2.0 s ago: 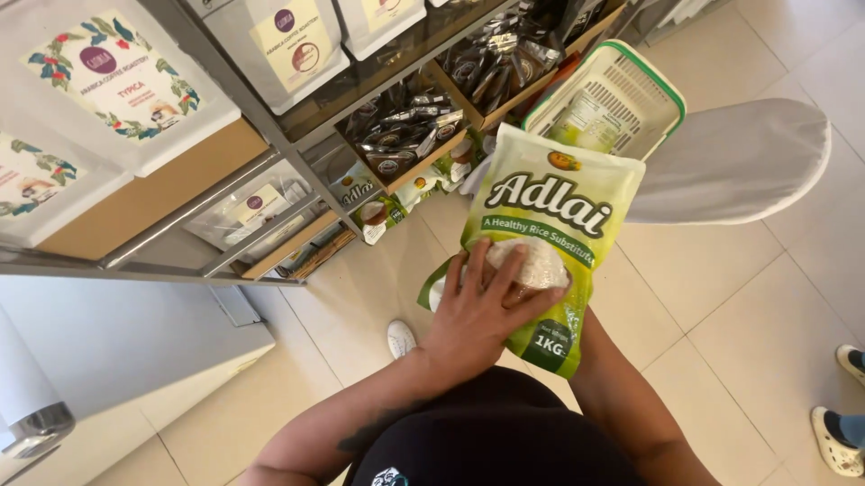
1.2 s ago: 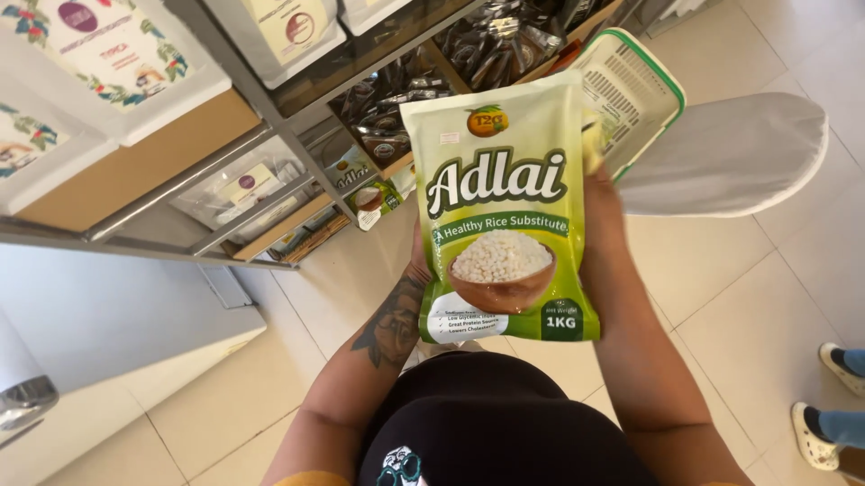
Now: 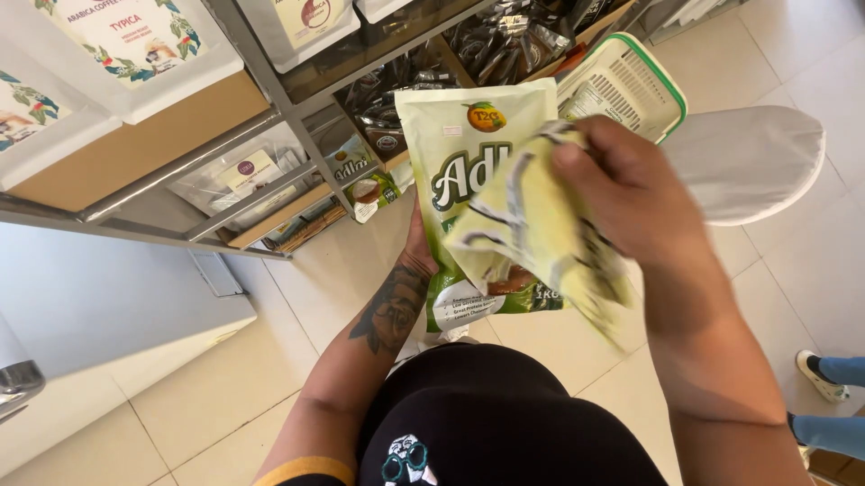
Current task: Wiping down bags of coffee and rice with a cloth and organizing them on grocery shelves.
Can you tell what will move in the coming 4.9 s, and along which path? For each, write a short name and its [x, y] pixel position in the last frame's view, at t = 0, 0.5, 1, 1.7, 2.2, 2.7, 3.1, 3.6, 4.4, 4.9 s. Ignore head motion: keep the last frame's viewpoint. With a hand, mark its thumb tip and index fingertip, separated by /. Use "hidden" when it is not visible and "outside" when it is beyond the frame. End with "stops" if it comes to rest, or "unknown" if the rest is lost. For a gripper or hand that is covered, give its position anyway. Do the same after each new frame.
green Adlai rice bag: [480, 200] [478, 207] [476, 223] [459, 190] [479, 208] [472, 188] [435, 161] [429, 152] [406, 155] [498, 201]
yellow patterned cloth: [541, 229] [460, 224] [457, 157] [530, 188] [533, 230] [539, 200] [550, 246] [491, 276] [532, 219] [533, 253]
left hand: [418, 178]/[470, 170] [432, 201]/[464, 201] [422, 197]/[478, 200] [396, 173]/[444, 155] [455, 200]/[459, 185] [452, 208]/[446, 185] [426, 176]/[411, 157] [421, 168]/[401, 149] [410, 178]/[387, 153] [481, 226]/[471, 180]
right hand: [561, 158]/[556, 158] [460, 250]/[450, 210] [457, 170]/[443, 128] [533, 164]/[547, 141] [511, 199]/[513, 183] [531, 173]/[500, 174] [525, 234]/[524, 226] [484, 268]/[484, 272] [524, 218]/[522, 211] [566, 193]/[525, 181]

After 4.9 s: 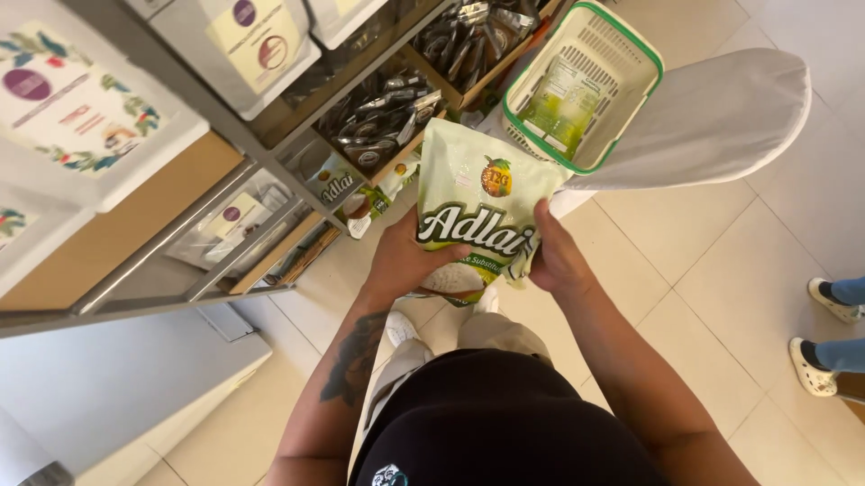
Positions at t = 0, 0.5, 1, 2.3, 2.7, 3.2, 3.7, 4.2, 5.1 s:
green Adlai rice bag: [478, 223] [546, 175] [591, 169] [593, 103] [578, 87] stops
yellow patterned cloth: [527, 263] [580, 226] [615, 204] [576, 156] [535, 160] [463, 223] [459, 265] [457, 239] [433, 160]
cardboard box of dark coffee packets: [383, 115] [383, 115] [383, 115] [383, 115] [383, 115] [383, 115] [383, 115] [383, 115] [408, 108]
left hand: [468, 250]/[449, 205] [538, 174]/[526, 156] [571, 165]/[564, 160] [576, 131]/[565, 125] [532, 136]/[530, 144] [451, 203]/[456, 207] [444, 244]/[454, 249] [448, 227]/[454, 229] [398, 165]/[399, 165]
right hand: [547, 198]/[505, 190] [557, 196]/[543, 179] [604, 164]/[593, 165] [577, 166]/[577, 156] [530, 173]/[529, 170] [463, 243]/[459, 238] [460, 277]/[455, 275] [457, 249]/[453, 249] [435, 127]/[433, 130]

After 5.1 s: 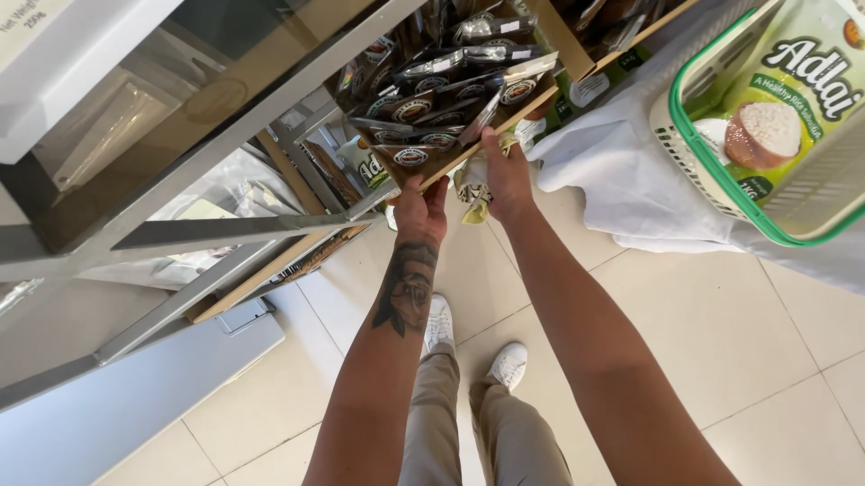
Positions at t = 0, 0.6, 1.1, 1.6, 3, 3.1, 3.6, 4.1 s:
yellow patterned cloth: [474, 186] [460, 196] [439, 217] [471, 232] [521, 211] [521, 213] [558, 205] [566, 309]
cardboard box of dark coffee packets: [446, 88] [424, 100] [394, 122] [354, 173] stops
green Adlai rice bag: [453, 168] [453, 168] [453, 168] [453, 168] [470, 166] [470, 168] [519, 202] [538, 258]
left hand: [417, 174]/[421, 173] [402, 191]/[405, 184] [377, 211]/[385, 206] [367, 208]/[380, 216] [472, 195]/[447, 204] [462, 196]/[457, 200] [511, 232]/[514, 238] [509, 260]/[509, 248]
right hand: [491, 129]/[486, 131] [468, 145]/[465, 148] [442, 169]/[443, 173] [460, 208]/[466, 203] [528, 200]/[525, 190] [529, 202]/[526, 192] [547, 199]/[532, 194] [566, 276]/[561, 267]

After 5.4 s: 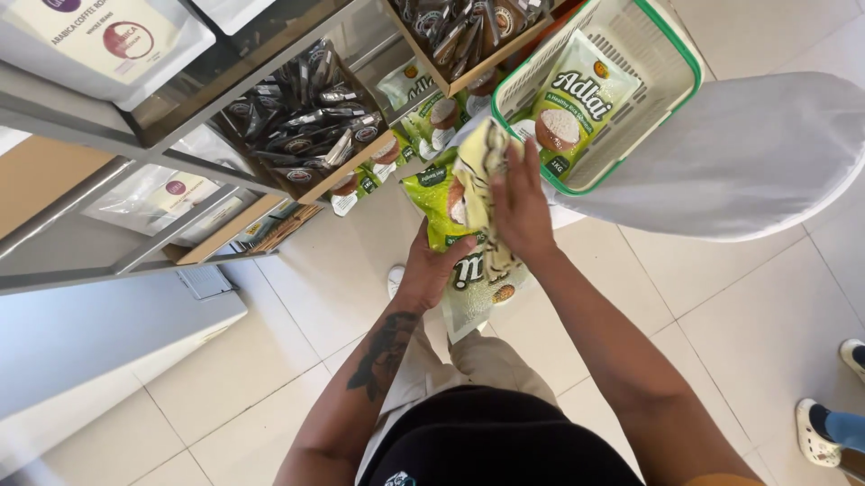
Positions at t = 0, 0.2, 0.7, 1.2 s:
yellow patterned cloth: [482, 182] [468, 162] [530, 187] hidden
green Adlai rice bag: [462, 236] [457, 231] [461, 196] [525, 246]
left hand: [470, 241]/[453, 204] [460, 239]/[443, 201] [454, 208]/[436, 171] [474, 274]/[532, 273]
right hand: [505, 179]/[517, 142] [430, 195]/[421, 155] [523, 212]/[541, 184] [580, 202]/[518, 186]

